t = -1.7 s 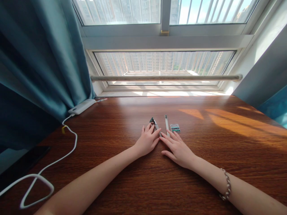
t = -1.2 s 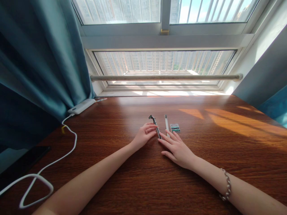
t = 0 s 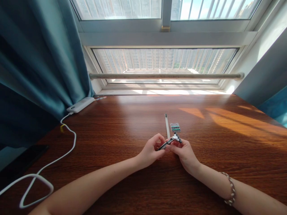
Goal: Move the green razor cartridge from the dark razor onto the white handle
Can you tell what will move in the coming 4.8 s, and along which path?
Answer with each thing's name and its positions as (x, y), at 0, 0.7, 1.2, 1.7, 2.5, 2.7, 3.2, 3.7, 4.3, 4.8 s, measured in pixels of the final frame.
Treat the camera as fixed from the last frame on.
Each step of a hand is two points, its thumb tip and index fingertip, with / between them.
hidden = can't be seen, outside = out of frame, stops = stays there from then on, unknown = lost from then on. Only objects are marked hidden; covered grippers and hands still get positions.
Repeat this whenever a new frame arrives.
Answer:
dark and silver razor handle: (167, 143) (161, 141) (162, 142) (162, 142) (162, 142) (160, 140) (161, 141) (156, 136) (151, 132) (153, 132)
green razor cartridge: (178, 138) (171, 136) (172, 138) (173, 139) (173, 139) (175, 134) (174, 134) (181, 124) (176, 128) (166, 147)
left hand: (170, 150)/(165, 146) (164, 137)/(161, 149) (165, 140)/(160, 151) (166, 141)/(160, 152) (166, 139)/(160, 151) (164, 137)/(158, 150) (164, 137)/(160, 150) (162, 135)/(159, 138) (155, 128)/(155, 131) (156, 130)/(156, 134)
right hand: (169, 147)/(167, 143) (171, 146)/(169, 130) (172, 147)/(170, 133) (172, 148)/(170, 133) (173, 147)/(170, 132) (175, 141)/(172, 128) (175, 141)/(172, 128) (179, 128)/(180, 121) (175, 133)/(176, 124) (167, 155)/(164, 142)

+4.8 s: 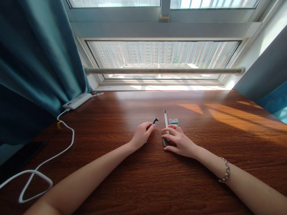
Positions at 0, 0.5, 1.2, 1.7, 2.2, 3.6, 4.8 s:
dark and silver razor handle: (151, 128) (151, 127) (152, 128) (153, 125) (157, 134) stops
white toothbrush: (166, 125) (167, 125) (178, 126) (188, 127) (180, 132) (183, 128) (181, 131)
left hand: (155, 125)/(155, 130) (155, 126)/(155, 128) (157, 128)/(156, 128) (156, 127)/(158, 124) (158, 137)/(162, 132) (157, 137)/(159, 135) (157, 136)/(159, 133)
right hand: (166, 150)/(162, 138) (169, 137)/(170, 139) unknown

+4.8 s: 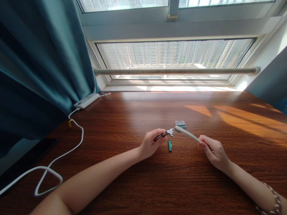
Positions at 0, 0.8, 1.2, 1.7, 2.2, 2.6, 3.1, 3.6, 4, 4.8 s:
dark and silver razor handle: (163, 135) (163, 134) (163, 133) (167, 143) (166, 142) (166, 142) (166, 141) (164, 139) (164, 138) (165, 136)
white toothbrush: (190, 134) (188, 132) (191, 129) (183, 139) (188, 134) (185, 136) (185, 136) (185, 134) (183, 136) (189, 130)
left hand: (165, 139)/(166, 135) (165, 138)/(166, 134) (164, 136)/(166, 131) (169, 141)/(170, 137) (168, 141)/(170, 137) (167, 138)/(173, 136) (166, 136)/(173, 137) (165, 134)/(172, 136) (165, 134)/(172, 136) (166, 135)/(170, 133)

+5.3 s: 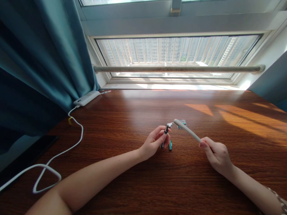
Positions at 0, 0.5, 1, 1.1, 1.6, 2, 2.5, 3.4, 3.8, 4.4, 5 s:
white toothbrush: (189, 131) (188, 132) (188, 133) (188, 135) (188, 131) (188, 130) (185, 134) (184, 134) (188, 132) (189, 133) (185, 135)

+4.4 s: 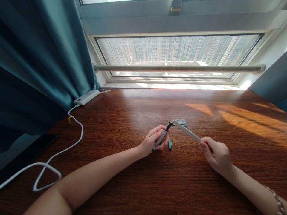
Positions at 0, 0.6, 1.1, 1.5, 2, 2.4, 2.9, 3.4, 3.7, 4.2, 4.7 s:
left hand: (164, 130)/(169, 132) (166, 132)/(170, 136) (166, 134)/(171, 136) (167, 134)/(170, 135) stops

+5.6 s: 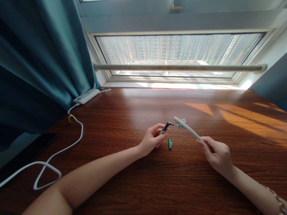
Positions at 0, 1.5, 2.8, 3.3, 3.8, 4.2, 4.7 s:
white toothbrush: (190, 130) (189, 130) (188, 132) (190, 133) (192, 129) (192, 130) (187, 135)

